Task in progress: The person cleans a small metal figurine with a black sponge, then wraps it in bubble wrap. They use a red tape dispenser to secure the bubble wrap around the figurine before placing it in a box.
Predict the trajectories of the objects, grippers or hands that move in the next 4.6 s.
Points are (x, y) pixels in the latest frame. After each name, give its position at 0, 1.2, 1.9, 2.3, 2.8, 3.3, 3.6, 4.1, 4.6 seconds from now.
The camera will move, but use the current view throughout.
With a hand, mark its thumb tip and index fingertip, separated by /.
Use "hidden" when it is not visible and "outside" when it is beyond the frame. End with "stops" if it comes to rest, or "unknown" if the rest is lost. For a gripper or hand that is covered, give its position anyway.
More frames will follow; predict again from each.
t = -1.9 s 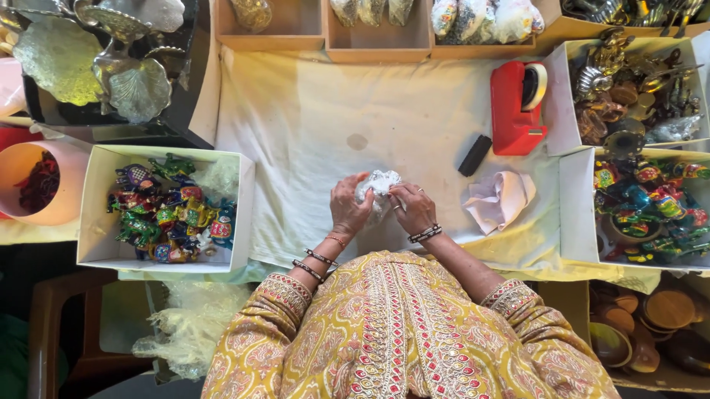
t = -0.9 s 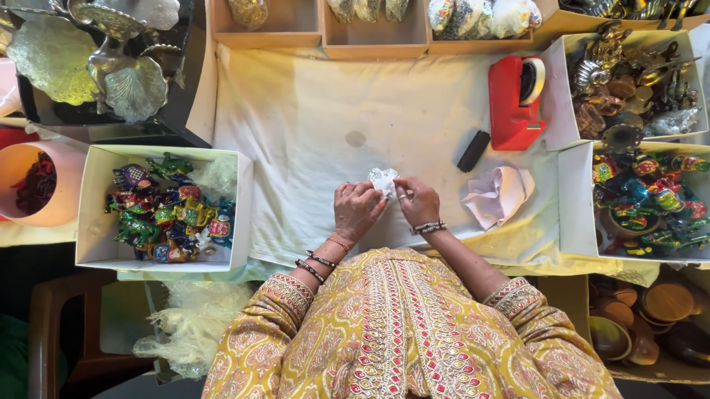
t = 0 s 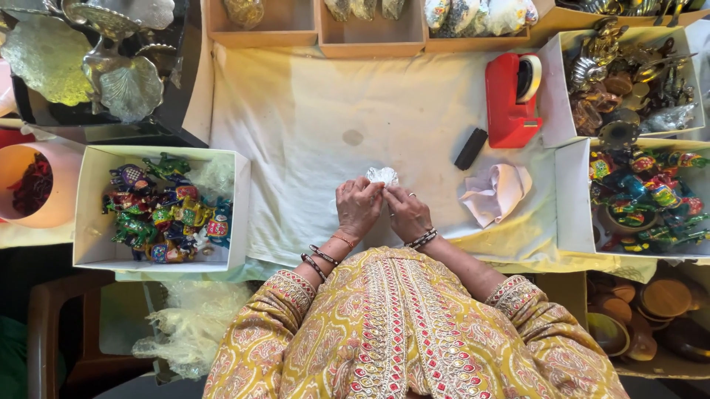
strip of clear tape: hidden hidden (542, 111) (531, 129) (515, 160) (387, 192) (387, 194) (389, 198) hidden
right hand: (391, 203)/(383, 191) (531, 113)/(535, 115) (542, 115)/(540, 119) (526, 134)/(525, 137) (517, 164)/(517, 158) (386, 193)/(389, 197) (388, 192)/(389, 200) (386, 197)/(394, 211) (390, 198)/(396, 202)

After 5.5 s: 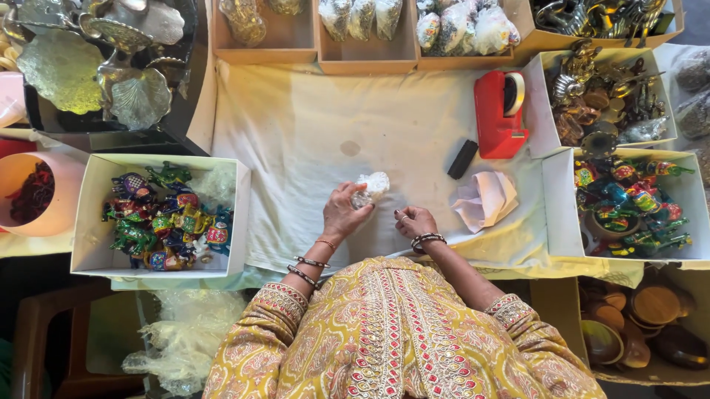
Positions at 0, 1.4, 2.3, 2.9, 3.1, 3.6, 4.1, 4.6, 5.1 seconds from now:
bubble-wrapped metal figurine: (371, 188) (372, 198) (378, 193) (380, 192) (383, 196) (374, 198) (374, 195) (376, 198) (369, 198)
left hand: (370, 206)/(364, 187) (354, 191)/(364, 196) (375, 197)/(376, 196) (366, 196)/(372, 174) (365, 197)/(362, 172) (365, 196)/(373, 186) (365, 199)/(365, 184) (367, 195)/(369, 189) (363, 210)/(364, 183)
right hand: (396, 212)/(398, 218) (384, 203)/(387, 186) (380, 206)/(384, 175) (387, 203)/(387, 197) (392, 207)/(393, 199) (378, 200)/(383, 181) (381, 199)/(378, 186) (384, 199)/(389, 179) (377, 196)/(379, 180)

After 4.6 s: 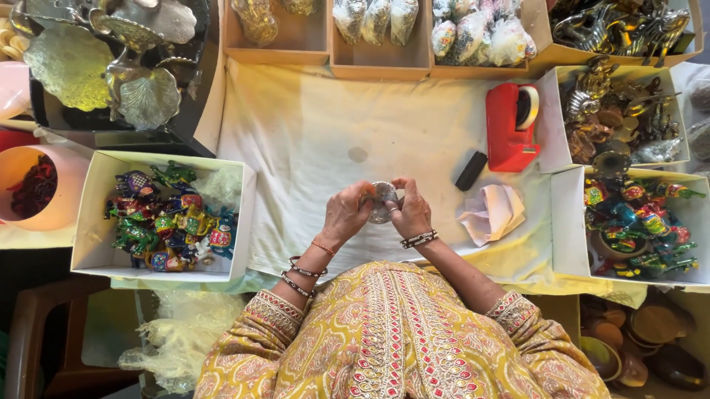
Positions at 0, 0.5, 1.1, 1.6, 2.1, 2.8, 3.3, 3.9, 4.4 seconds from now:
bubble-wrapped metal figurine: (380, 202) (374, 201) (344, 210) (329, 219) (342, 200) (368, 208) (379, 199) (359, 212) (359, 203)
left hand: (371, 199)/(373, 192) (367, 213)/(369, 186) (337, 216)/(331, 201) (350, 233)/(321, 206) (328, 217)/(327, 205) (350, 220)/(357, 212) (319, 212)/(322, 215) (326, 213)/(338, 214) (301, 204)/(299, 193)
right hand: (388, 203)/(394, 183) (381, 200)/(384, 184) (350, 213)/(354, 194) (329, 215)/(337, 200) (373, 191)/(373, 187) (380, 199)/(380, 191) (391, 190)/(393, 183) (373, 204)/(377, 195) (368, 203)/(377, 187)

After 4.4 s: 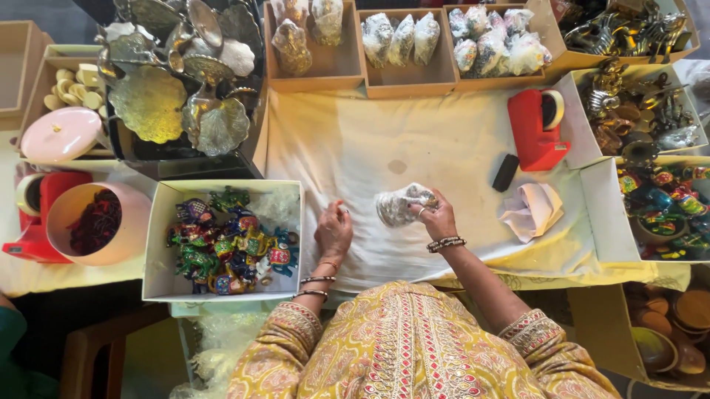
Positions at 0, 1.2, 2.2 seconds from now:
bubble-wrapped metal figurine: (403, 206) (366, 62) (339, 26)
left hand: (344, 212)/(341, 202) (352, 201)/(350, 190) (352, 202)/(350, 192)
right hand: (413, 205)/(418, 189) (375, 55)/(374, 35) (335, 17)/(333, 1)

